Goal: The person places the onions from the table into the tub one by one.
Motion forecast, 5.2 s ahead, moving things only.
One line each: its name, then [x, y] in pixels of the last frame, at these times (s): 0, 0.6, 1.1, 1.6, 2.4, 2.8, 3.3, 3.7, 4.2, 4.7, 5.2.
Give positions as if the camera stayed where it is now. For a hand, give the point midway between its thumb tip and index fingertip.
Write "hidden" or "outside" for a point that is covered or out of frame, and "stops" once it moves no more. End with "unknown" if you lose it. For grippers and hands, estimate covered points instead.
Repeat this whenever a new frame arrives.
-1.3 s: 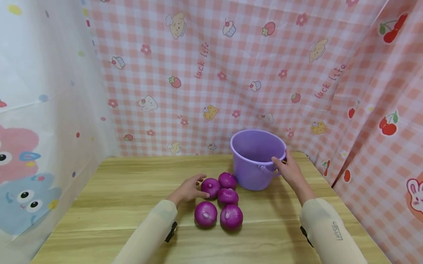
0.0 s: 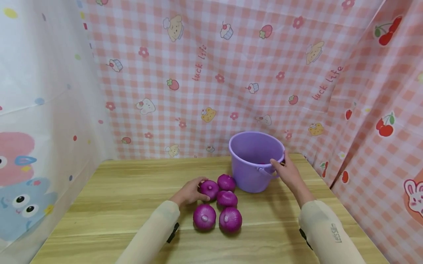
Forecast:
purple onion: [210, 191] [201, 189] [197, 181] [198, 169] [212, 152] [220, 146] [235, 142] [242, 142] [244, 159] stops
left hand: [208, 186] [201, 185] [197, 178] [199, 167] [210, 150] [219, 145] [232, 141] [240, 140] [238, 139] [227, 145] [219, 152]

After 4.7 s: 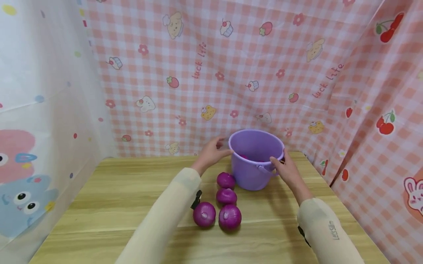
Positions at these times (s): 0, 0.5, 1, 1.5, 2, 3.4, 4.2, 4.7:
left hand: [227, 143] [219, 150] [214, 161] [206, 171] [203, 190] [204, 209] [205, 208] [204, 202]

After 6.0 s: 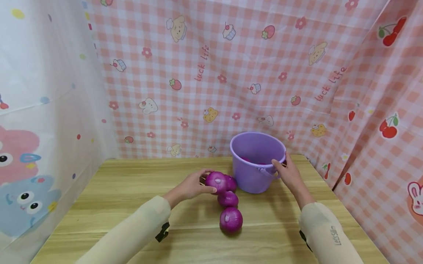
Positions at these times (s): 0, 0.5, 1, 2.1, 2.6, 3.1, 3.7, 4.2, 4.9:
purple onion: [216, 183] [222, 172] [229, 156] [247, 140] [265, 162] stops
left hand: [215, 178] [221, 166] [227, 152] [243, 137] [241, 136] [238, 137] [228, 146] [224, 161] [219, 194]

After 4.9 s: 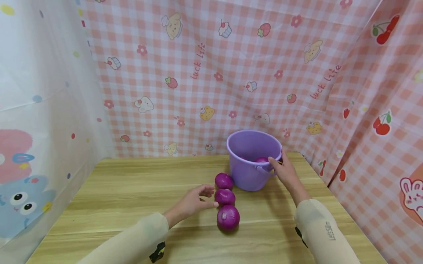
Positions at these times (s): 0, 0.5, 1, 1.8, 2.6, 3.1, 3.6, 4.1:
purple onion: [228, 218] [228, 218] [230, 219] [235, 223] [234, 219] [233, 208] [229, 189] [227, 173]
left hand: [216, 192] [220, 208] [227, 214] [233, 218] [234, 214] [233, 202] [229, 185] [227, 169]

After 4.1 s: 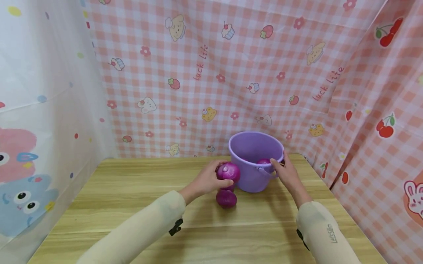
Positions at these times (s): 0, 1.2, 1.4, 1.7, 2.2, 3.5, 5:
purple onion: [229, 174] [240, 147] [242, 145] [245, 142] [257, 161] stops
left hand: [229, 170] [240, 144] [243, 142] [245, 140] [244, 138] [222, 152] [223, 189]

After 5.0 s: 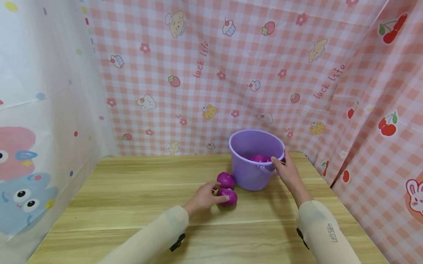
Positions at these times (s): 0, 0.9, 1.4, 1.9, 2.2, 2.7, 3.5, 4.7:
purple onion: [227, 197] [229, 198] [229, 200] [227, 194] [227, 191] [225, 183] [221, 168] [226, 145]
left hand: [224, 188] [228, 191] [228, 193] [226, 188] [225, 185] [224, 179] [219, 164] [224, 142]

